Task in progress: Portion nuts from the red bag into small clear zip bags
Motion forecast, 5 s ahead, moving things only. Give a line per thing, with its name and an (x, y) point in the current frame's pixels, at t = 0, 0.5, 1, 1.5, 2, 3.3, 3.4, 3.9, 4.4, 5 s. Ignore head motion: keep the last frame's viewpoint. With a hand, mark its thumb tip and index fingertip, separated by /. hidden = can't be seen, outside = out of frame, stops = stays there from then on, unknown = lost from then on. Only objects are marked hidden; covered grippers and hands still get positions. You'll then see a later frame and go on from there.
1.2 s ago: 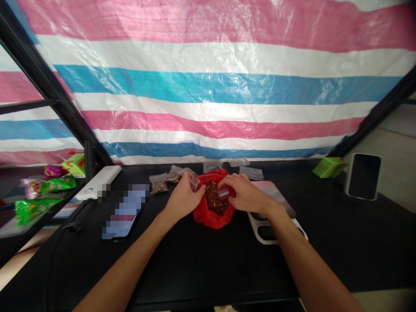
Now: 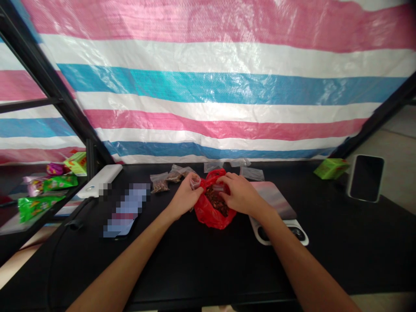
small clear plastic scoop cup: (218, 188) (216, 191) (217, 188) (219, 178) (207, 184) (215, 191) (216, 193) (221, 189) (216, 186) (206, 183)
left hand: (204, 189)/(201, 183) (207, 190)/(204, 184) (204, 190)/(204, 183) (203, 182)/(200, 180) (210, 188)/(208, 183) (207, 191)/(203, 189) (207, 188)/(203, 187) (209, 188)/(207, 187) (202, 179)/(199, 179) (212, 188)/(208, 184)
right hand: (222, 192)/(217, 185) (217, 197)/(214, 188) (219, 195)/(216, 187) (219, 181)/(216, 172) (214, 187)/(202, 179) (220, 197)/(214, 191) (221, 197)/(215, 191) (223, 193)/(218, 187) (221, 191)/(216, 188) (215, 185)/(202, 180)

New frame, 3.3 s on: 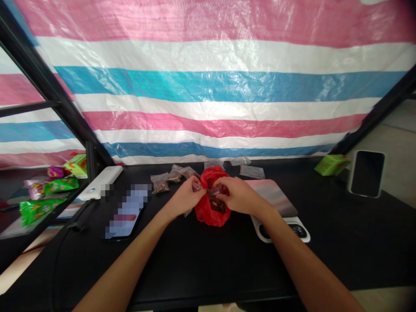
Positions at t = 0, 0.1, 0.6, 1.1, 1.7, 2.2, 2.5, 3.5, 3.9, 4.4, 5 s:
small clear zip bag of nuts: (194, 190) (193, 189) (194, 189) (190, 184) (199, 187) (198, 184) (201, 186) (202, 187) (202, 187) (193, 178) (255, 172)
small clear plastic scoop cup: (215, 191) (216, 192) (221, 189) (216, 186) (205, 182) (213, 172) (212, 175) (221, 184) (223, 177) (222, 183) (220, 192)
left hand: (207, 190)/(203, 189) (207, 188)/(203, 187) (209, 188)/(207, 186) (202, 179)/(199, 179) (212, 187)/(207, 184) (208, 185)/(204, 181) (211, 187)/(207, 182) (211, 187)/(209, 185) (212, 188)/(209, 182) (205, 175)/(201, 174) (196, 176)/(199, 172)
right hand: (220, 196)/(214, 191) (221, 196)/(216, 190) (223, 192)/(218, 187) (221, 191)/(216, 187) (215, 184)/(202, 179) (219, 177)/(213, 165) (217, 179)/(212, 169) (213, 186)/(211, 186) (218, 176)/(215, 172) (202, 200)/(202, 174) (251, 181)/(255, 167)

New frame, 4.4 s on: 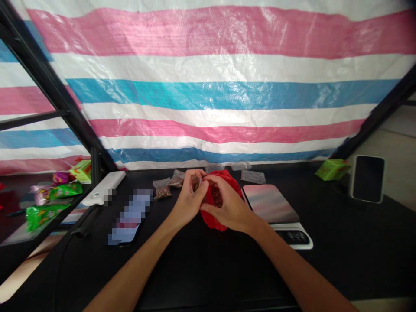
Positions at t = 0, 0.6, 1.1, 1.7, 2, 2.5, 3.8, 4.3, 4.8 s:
small clear zip bag of nuts: (196, 184) (256, 178) (276, 206) (276, 206) (276, 206) (266, 198) (268, 198) (269, 204) (269, 204)
small clear plastic scoop cup: (223, 189) (221, 197) stops
red plastic bag of nuts: (220, 200) (220, 200) (220, 200) (219, 212) (218, 208) stops
left hand: (207, 181)/(202, 179) (198, 181)/(201, 177) (199, 182)/(203, 185) (207, 188)/(211, 196) (202, 184)/(203, 177) (205, 195)/(212, 185) (205, 193)/(210, 185) (202, 185)/(206, 179) (198, 184)/(200, 172)
right hand: (204, 206)/(204, 180) (252, 187)/(255, 173) (299, 199)/(295, 191) (311, 199)/(301, 197) (296, 202)/(293, 192) (262, 202)/(255, 189) (261, 203)/(257, 188) (310, 184)/(294, 182) (298, 186)/(284, 187)

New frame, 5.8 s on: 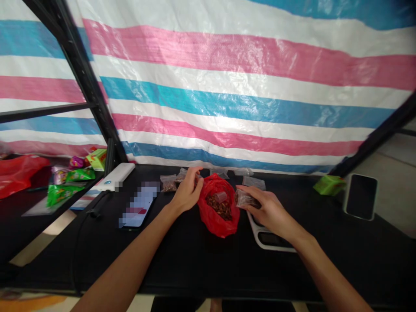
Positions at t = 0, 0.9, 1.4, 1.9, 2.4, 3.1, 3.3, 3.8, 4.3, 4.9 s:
small clear zip bag of nuts: (246, 200) (260, 200) (274, 208) (274, 208) (269, 204) (229, 201) (226, 202) (263, 201) (270, 205) (270, 205)
left hand: (201, 179)/(203, 169) (202, 179)/(204, 170) (207, 187)/(208, 175) (215, 198)/(219, 188) (203, 180)/(206, 176) stops
right hand: (243, 203)/(236, 187) (253, 201)/(248, 186) (295, 196)/(287, 189) (292, 195)/(281, 191) (276, 202)/(271, 194) (230, 206)/(219, 187) (226, 206)/(216, 187) (258, 203)/(251, 189) (296, 198)/(289, 191) (290, 198)/(282, 198)

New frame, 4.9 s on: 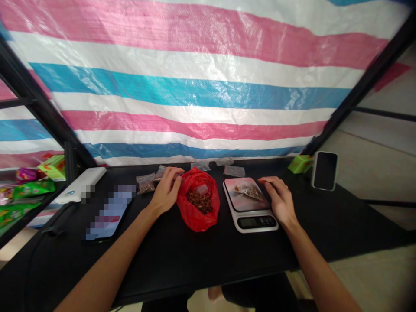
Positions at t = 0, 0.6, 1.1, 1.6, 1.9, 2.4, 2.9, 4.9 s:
small clear zip bag of nuts: (249, 191) (250, 190) (212, 190) (215, 189) (241, 180) (188, 181) (182, 183) (212, 173)
left hand: (180, 176)/(185, 173) (179, 176)/(184, 173) (179, 176)/(185, 174) (180, 176)/(185, 174) (180, 176)/(185, 174) (195, 185)/(193, 172) (186, 178)/(185, 174) unknown
right hand: (266, 183)/(259, 183) (247, 194)/(246, 181) (216, 192)/(200, 181) (211, 197)/(203, 179) (235, 186)/(230, 175) (194, 183)/(191, 163) (208, 195)/(198, 193) (217, 182)/(212, 168)

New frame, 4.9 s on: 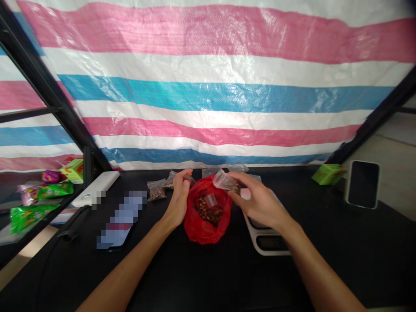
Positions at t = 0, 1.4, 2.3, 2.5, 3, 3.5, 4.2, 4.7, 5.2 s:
small clear zip bag of nuts: (226, 182) (266, 204) (254, 197) (241, 199) (225, 206) (263, 203) (263, 203) (264, 202) (202, 187)
red plastic bag of nuts: (208, 211) (208, 211) (208, 211) (208, 211) (208, 211) (208, 211) (217, 216) (219, 217) (218, 227)
right hand: (232, 193)/(227, 177) (268, 199)/(263, 191) (255, 200)/(248, 185) (244, 203)/(229, 187) (227, 209)/(210, 190) (276, 204)/(259, 184) (285, 200)/(273, 192) (269, 206)/(262, 192) (205, 196)/(200, 173)

